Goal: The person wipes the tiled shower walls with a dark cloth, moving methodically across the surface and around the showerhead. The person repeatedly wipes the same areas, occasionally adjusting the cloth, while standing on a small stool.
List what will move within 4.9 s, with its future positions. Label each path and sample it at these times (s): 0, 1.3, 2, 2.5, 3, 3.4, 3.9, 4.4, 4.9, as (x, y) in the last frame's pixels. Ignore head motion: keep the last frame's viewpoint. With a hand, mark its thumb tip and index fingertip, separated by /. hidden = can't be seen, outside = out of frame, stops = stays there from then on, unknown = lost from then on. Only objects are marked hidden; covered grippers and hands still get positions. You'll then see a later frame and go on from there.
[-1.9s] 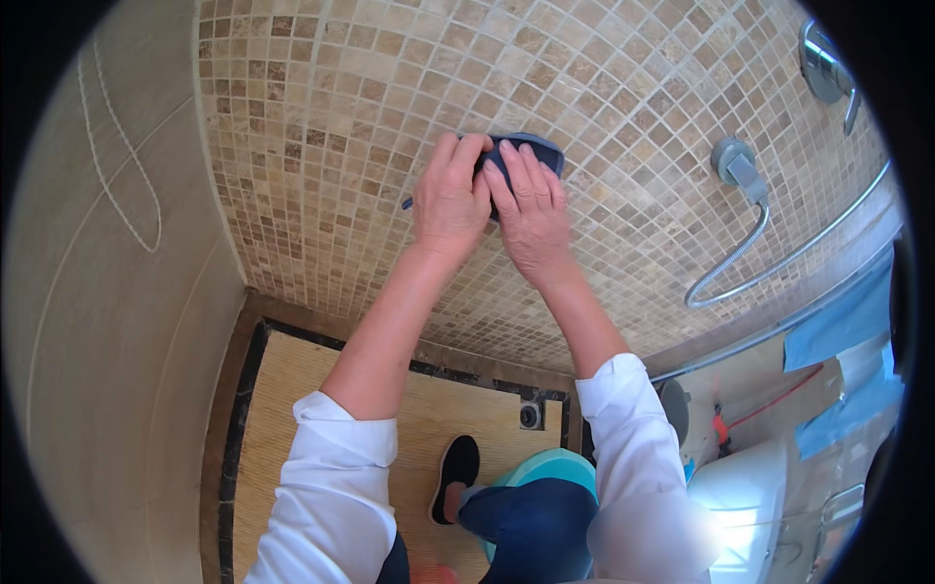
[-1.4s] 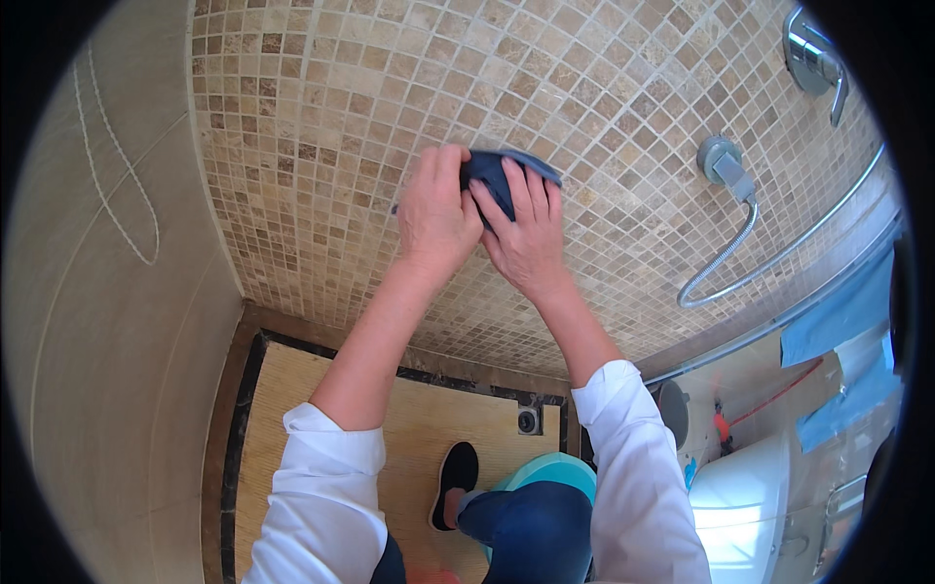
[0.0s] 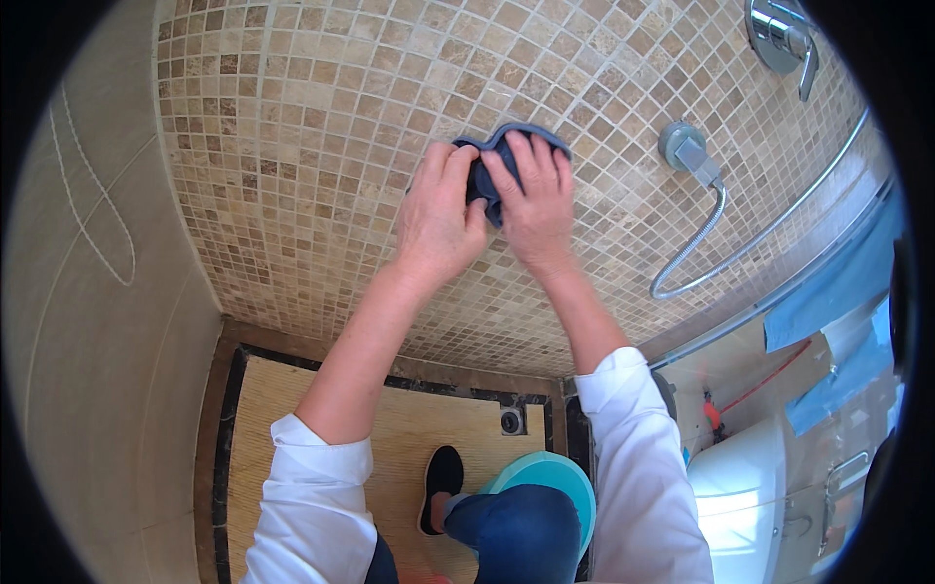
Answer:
dark blue cloth: (497, 166) (449, 97) (419, 197) (377, 231) (358, 270) (362, 295) (340, 310) (346, 319) (330, 300)
left hand: (472, 198)/(474, 144) (431, 149)/(411, 110) (410, 228)/(396, 223) (377, 262)/(360, 250) (373, 299)/(355, 288) (372, 325)/(354, 303) (345, 338)/(332, 315) (340, 345)/(326, 327) (342, 333)/(328, 309)
right hand: (508, 176)/(488, 142) (455, 124)/(424, 78) (414, 238)/(389, 210) (388, 266)/(355, 243) (371, 300)/(339, 284) (377, 318)/(346, 305) (354, 333)/(331, 319) (355, 336)/(334, 322) (342, 322)/(317, 307)

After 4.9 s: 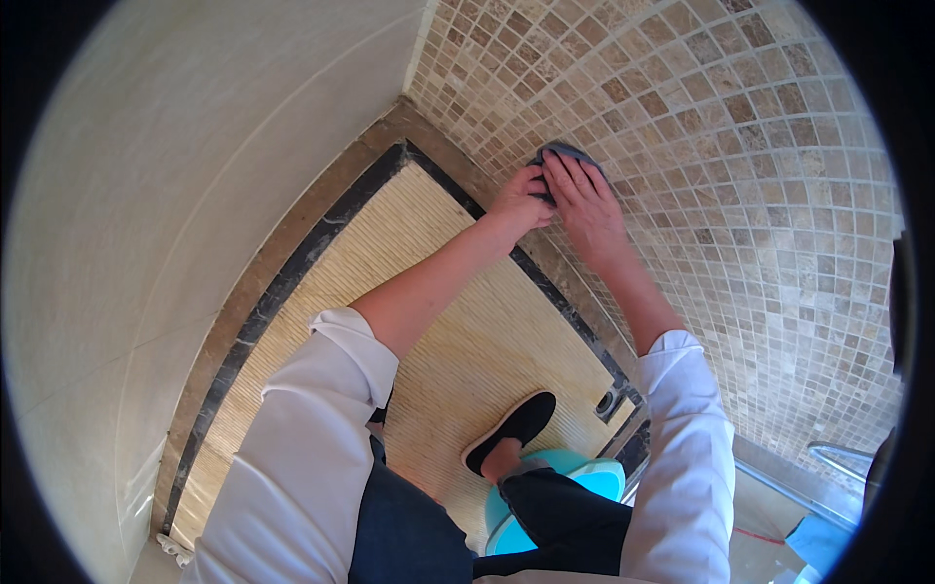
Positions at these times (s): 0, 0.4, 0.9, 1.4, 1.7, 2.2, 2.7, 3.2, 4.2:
dark blue cloth: (564, 168) (592, 158) (633, 168) (631, 169) (672, 110) (713, 159) (706, 170) (612, 142) (489, 111)
left hand: (552, 213)/(547, 173) (590, 216)/(584, 156) (620, 227)/(617, 148) (617, 242)/(614, 157) (650, 193)/(643, 92) (670, 240)/(696, 141) (661, 254)/(673, 164) (601, 190)/(581, 131) (481, 121)/(497, 128)
right hand: (561, 203)/(547, 165) (597, 193)/(582, 147) (636, 190)/(624, 140) (636, 201)/(626, 155) (676, 143)/(672, 87) (710, 185)/(715, 135) (710, 195)/(724, 152) (611, 177)/(602, 129) (492, 152)/(481, 117)

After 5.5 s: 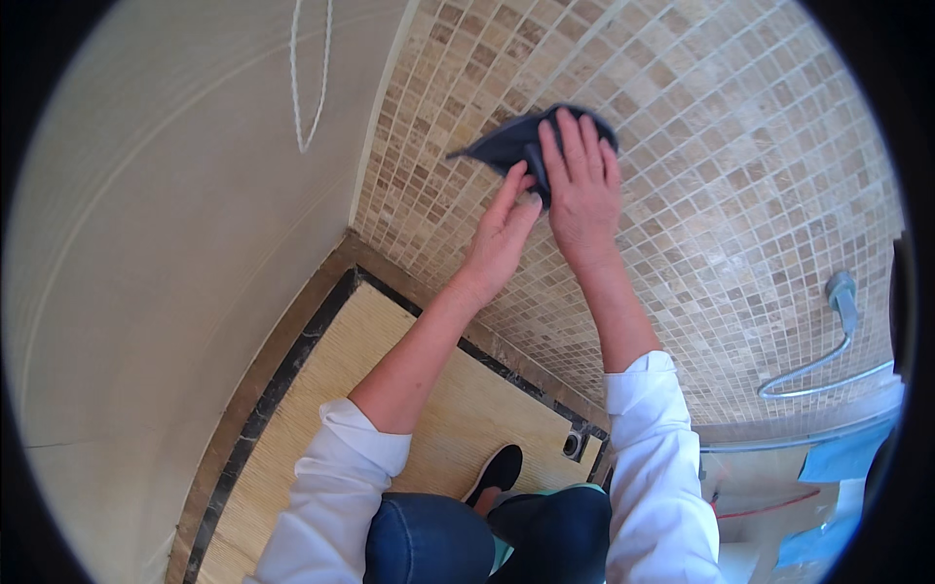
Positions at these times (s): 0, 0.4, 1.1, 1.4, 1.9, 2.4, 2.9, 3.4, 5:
dark blue cloth: (538, 146) (543, 180) (622, 224) (658, 240) (687, 213) (635, 188) (584, 147) (566, 149) (723, 229)
left hand: (537, 198)/(519, 167) (533, 240)/(518, 201) (600, 238)/(569, 199) (634, 264)/(619, 210) (640, 236)/(621, 178) (609, 219)/(589, 180) (577, 160)/(540, 144) (565, 176)/(535, 153) (681, 279)/(681, 217)
right hand: (550, 174)/(546, 125) (557, 206)/(544, 159) (612, 246)/(627, 207) (649, 261)/(669, 228) (678, 227)/(708, 195) (607, 206)/(631, 163) (557, 171)/(564, 125) (553, 188)/(546, 140) (708, 246)/(730, 215)

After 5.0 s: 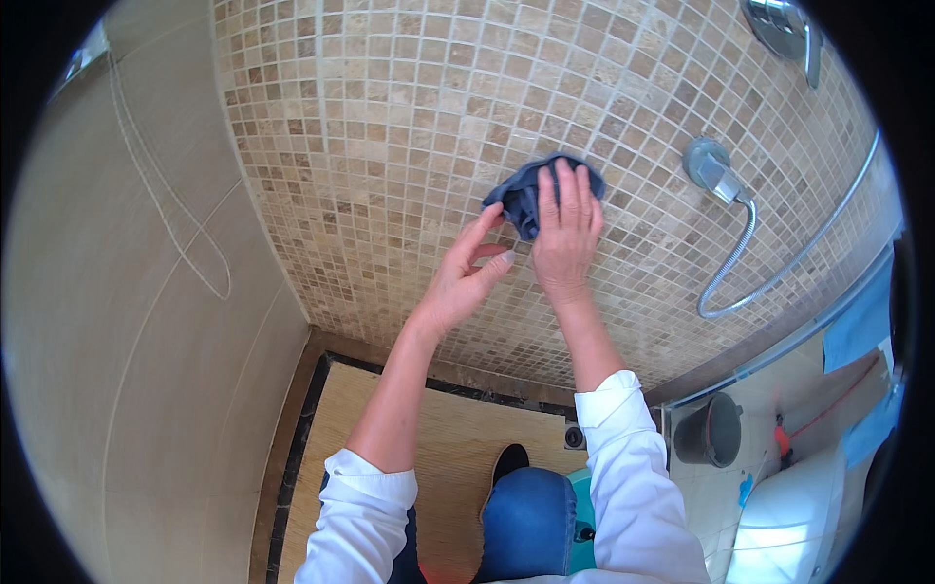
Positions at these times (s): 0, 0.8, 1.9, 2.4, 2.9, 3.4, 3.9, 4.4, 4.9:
dark blue cloth: (541, 191) (580, 242) (689, 254) (659, 282) (626, 299) (609, 329) (602, 341) (592, 339) (578, 343)
left hand: (511, 260)/(496, 207) (565, 294)/(553, 240) (638, 241)/(675, 227) (634, 252)/(679, 228) (631, 279)/(672, 272) (619, 297)/(654, 283) (624, 296)/(654, 283) (628, 297)/(656, 282) (607, 305)/(644, 299)
right hand: (539, 215)/(536, 177) (586, 252)/(604, 221) (662, 248)/(705, 239) (639, 279)/(677, 273) (613, 295)/(654, 295) (590, 329)/(628, 328) (582, 335)/(622, 339) (604, 334)/(617, 341) (576, 339)/(597, 348)

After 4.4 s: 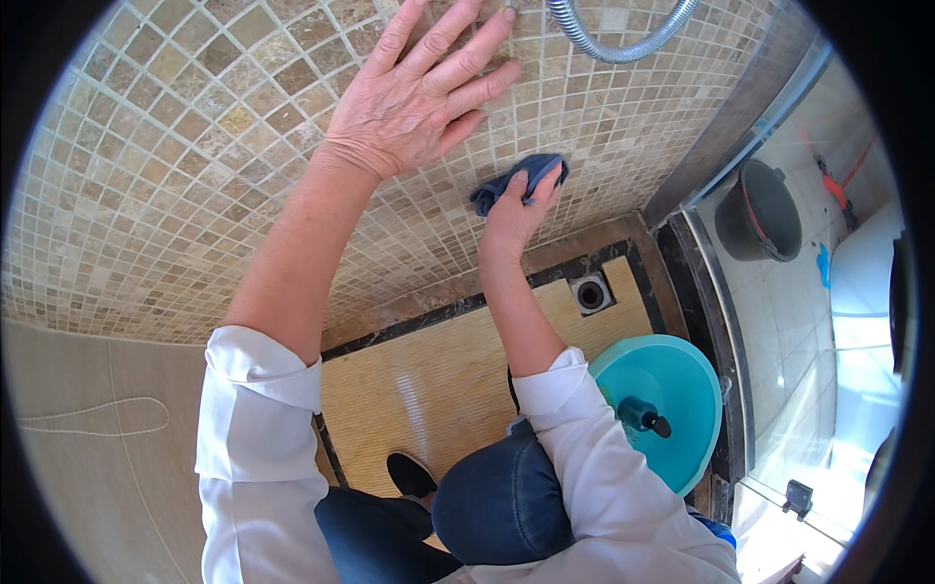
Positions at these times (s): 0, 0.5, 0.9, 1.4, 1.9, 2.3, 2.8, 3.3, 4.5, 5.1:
dark blue cloth: (520, 181) (511, 194) (507, 215) (544, 221) (581, 203) (579, 178) (611, 144) (622, 108) outside hidden
left hand: (482, 113)/(509, 61) (479, 138)/(524, 95) (482, 136)/(535, 103) (497, 140)/(548, 110) (497, 141)/(543, 112) (495, 145)/(541, 113) (496, 148)/(544, 112) (498, 149)/(543, 107) (422, 78)/(458, 7) (421, 87)/(452, 15)
right hand: (528, 168)/(560, 163) (504, 192)/(544, 185) (511, 208)/(541, 208) (556, 210)/(571, 210) (584, 194)/(601, 193) (573, 179)/(605, 169) (585, 151)/(621, 130) (593, 123)/(634, 89) (500, 11)/outside unknown

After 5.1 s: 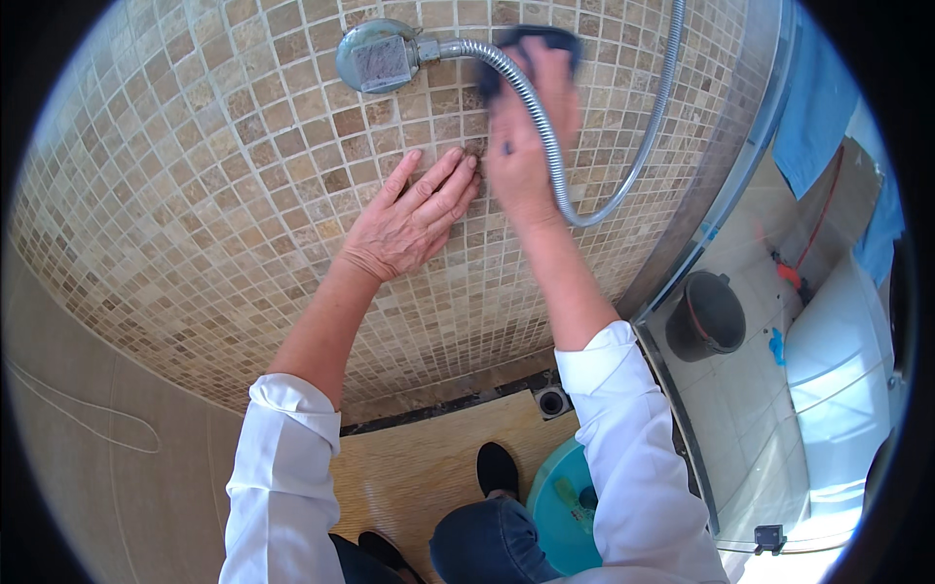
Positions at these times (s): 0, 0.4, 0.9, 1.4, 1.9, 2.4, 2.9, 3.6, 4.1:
dark blue cloth: (530, 61) (548, 68) (595, 101) (640, 188) (618, 234) (586, 270) (545, 296) (538, 333) (549, 322)
left hand: (442, 230)/(472, 183) (441, 229)/(472, 181) (459, 218)/(502, 172) (529, 189)/(563, 138) (549, 226)/(593, 184) (555, 230)/(576, 186) stops
right hand: (493, 105)/(506, 58) (533, 103)/(535, 63) (573, 133)/(588, 94) (604, 191)/(638, 172) (598, 226)/(627, 221) (578, 263)/(602, 265) (553, 287)/(570, 292) (553, 316)/(552, 320) (566, 304)/(567, 304)

